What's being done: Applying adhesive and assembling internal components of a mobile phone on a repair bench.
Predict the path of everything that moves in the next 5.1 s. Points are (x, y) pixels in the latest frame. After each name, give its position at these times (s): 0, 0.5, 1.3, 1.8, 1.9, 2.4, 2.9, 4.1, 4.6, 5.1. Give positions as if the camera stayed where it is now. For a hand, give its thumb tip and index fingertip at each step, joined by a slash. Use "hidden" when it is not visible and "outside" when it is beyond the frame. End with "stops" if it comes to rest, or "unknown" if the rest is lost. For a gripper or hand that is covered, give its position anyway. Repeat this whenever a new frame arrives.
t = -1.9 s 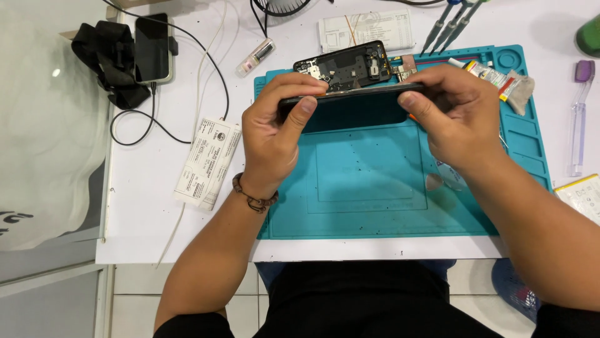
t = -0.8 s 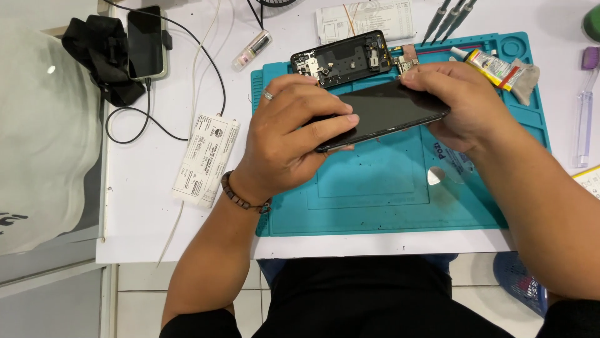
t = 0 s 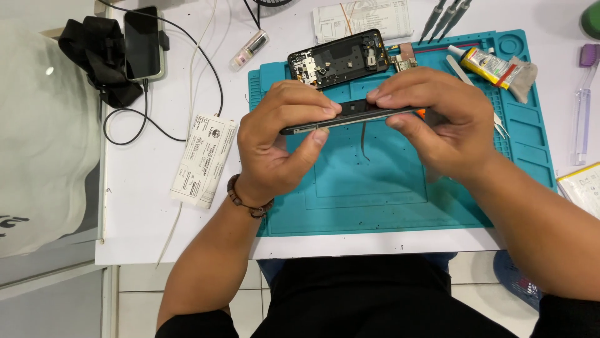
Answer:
phone screen and frame assembly: (352, 115) (354, 115) (352, 115) (350, 113) (351, 107) (358, 95) (369, 68) (368, 87) (367, 91) (360, 93)
left hand: (324, 125)/(330, 118) (331, 127)/(331, 118) (328, 128)/(328, 121) (326, 130)/(324, 124) (326, 131)/(324, 124) (354, 145)/(356, 140) (315, 98)/(317, 83) (326, 107)/(323, 87) (322, 103)/(317, 93) (313, 99)/(311, 93)
right hand: (386, 115)/(383, 103) (383, 120)/(380, 109) (380, 126)/(387, 113) (382, 121)/(388, 110) (383, 120)/(399, 62) (397, 86)/(393, 48) (412, 67)/(426, 30) (405, 79)/(418, 66) (406, 80)/(413, 74) (405, 74)/(406, 73)

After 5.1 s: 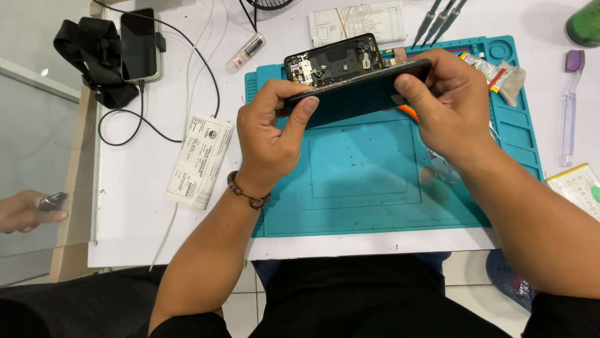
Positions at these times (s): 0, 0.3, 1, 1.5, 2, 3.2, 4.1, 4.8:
phone screen and frame assembly: (356, 94) (354, 92) (355, 76) (357, 73) (328, 97) (342, 114) (310, 106) (316, 112)
left hand: (311, 99)/(309, 94) (308, 93)/(305, 90) (308, 92)/(307, 71) (313, 98)/(306, 61) (293, 86)/(278, 53) (336, 138)/(335, 79) (288, 80)/(313, 79) (309, 91)/(319, 83)
right hand: (400, 77)/(401, 75) (399, 79)/(400, 69) (388, 87)/(400, 53) (391, 84)/(398, 49) (379, 119)/(372, 120) (366, 147)/(388, 115) (423, 46)/(427, 64) (407, 68)/(411, 46)

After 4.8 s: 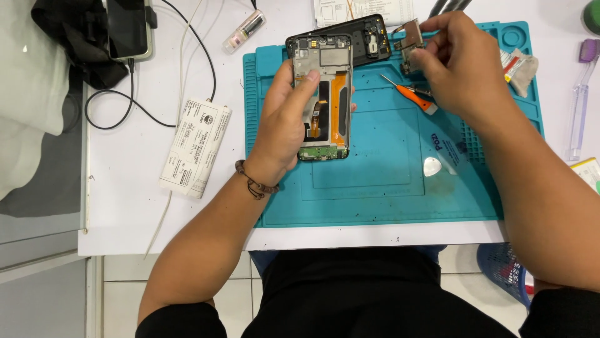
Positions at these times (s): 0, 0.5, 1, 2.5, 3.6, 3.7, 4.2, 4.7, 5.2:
phone screen and frame assembly: (322, 98) (321, 108) (321, 106) (344, 131) (334, 120) (336, 121) (334, 119) (331, 116) (322, 110)
phone motherboard: (411, 46) (401, 55) (381, 94) (373, 130) (373, 130) (373, 130) (373, 130) (373, 130) (364, 130)
left hand: (315, 74)/(326, 65) (328, 78)/(330, 71) (335, 86)/(325, 67) (365, 130)/(354, 96) (352, 105)/(337, 67) (353, 105)/(340, 67) (351, 103)/(338, 70) (348, 100)/(332, 64) (340, 94)/(322, 61)
right hand: (418, 52)/(424, 28) (405, 67)/(412, 59) (389, 98)/(380, 75) (385, 104)/(384, 102) (371, 114)/(380, 101) (369, 115)/(379, 100) (371, 104)/(378, 84) (373, 107)/(376, 81) (362, 142)/(358, 109)

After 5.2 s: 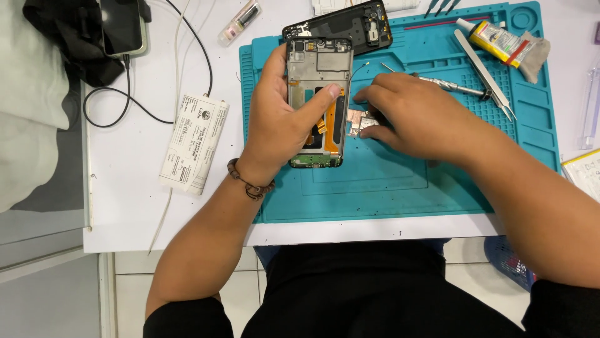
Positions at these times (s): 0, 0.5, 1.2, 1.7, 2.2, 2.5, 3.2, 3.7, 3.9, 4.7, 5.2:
phone screen and frame assembly: (317, 103) (323, 116) (275, 75) (281, 79) (288, 86) (324, 110) (332, 146) stops
phone motherboard: (364, 122) (423, 35) (382, 112) (359, 136) (361, 106) (402, 59) (403, 50) (397, 56) (391, 65) (407, 61) (388, 69)
left hand: (337, 86)/(317, 51) (343, 100)/(328, 67) (236, 26)/(257, 25) (246, 36)/(259, 20) (262, 42)/(270, 21) (316, 69)/(317, 50) (346, 99)/(324, 97) (297, 60)/(294, 45) (298, 51)/(290, 37) (327, 43)/(328, 46) (330, 78)/(331, 76)
right hand: (363, 134)/(358, 100) (430, 29)/(432, 28) (380, 93)/(365, 101) (354, 121)/(347, 134) (364, 96)/(358, 92) (413, 44)/(406, 42) (414, 37)/(417, 31) (408, 46)/(411, 40) (398, 57)/(400, 51) (410, 57)/(411, 44) (404, 62)/(398, 60)

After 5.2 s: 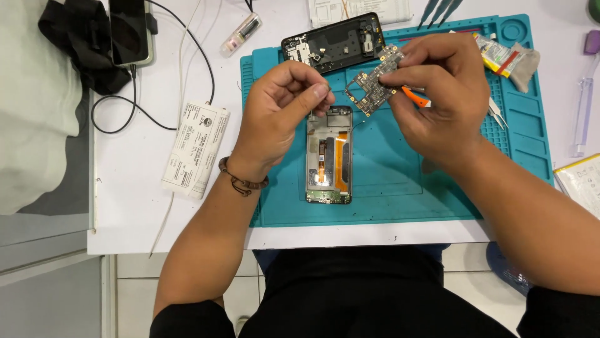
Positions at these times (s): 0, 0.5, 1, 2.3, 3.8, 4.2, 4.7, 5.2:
phone motherboard: (377, 82) (372, 80) (374, 73) (372, 80) (371, 103) (370, 110) (368, 114) (371, 117)
left hand: (323, 89)/(325, 87) (332, 93)/(333, 92) (331, 93)/(327, 83) (307, 74)/(307, 64) (346, 111)/(344, 102) (348, 114)/(349, 104) (346, 117)/(347, 109) (349, 122)/(352, 115)
right hand: (394, 74)/(388, 72) (391, 78)/(383, 72) (384, 78)/(385, 61) (389, 81)/(384, 72) (361, 112)/(382, 85) (361, 114)/(368, 103) (360, 120)/(368, 107) (353, 127)/(368, 108)

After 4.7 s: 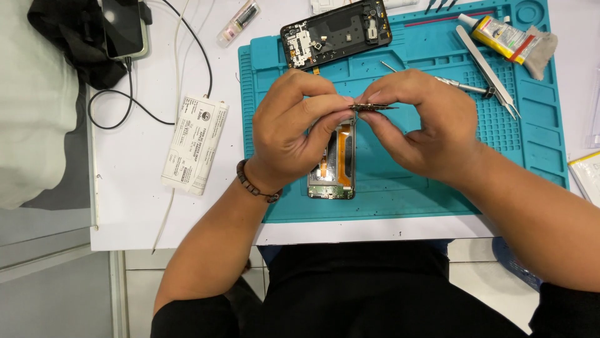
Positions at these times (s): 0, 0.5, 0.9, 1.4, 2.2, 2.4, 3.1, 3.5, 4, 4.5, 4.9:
phone motherboard: (371, 107) (375, 110) (378, 115) (378, 115) (374, 113) (374, 112) (373, 109) (377, 108) (370, 83) (394, 50) (392, 50)
left hand: (347, 110)/(349, 102) (351, 116)/(354, 109) (356, 125)/(358, 111) (350, 117)/(355, 112) (351, 118)/(352, 113) (350, 115)/(352, 113) (356, 115)/(354, 111) (357, 116)/(358, 110) (308, 71)/(316, 57) (305, 52)/(303, 43) (320, 50)/(313, 45)
right hand: (363, 113)/(371, 99) (356, 120)/(371, 100) (365, 116)/(377, 110) (365, 116)/(370, 106) (363, 113)/(362, 107) (364, 109)/(364, 108) (361, 109)/(366, 107) (365, 112)/(372, 107) (377, 77)/(374, 69) (407, 42)/(405, 37) (406, 42)/(410, 37)

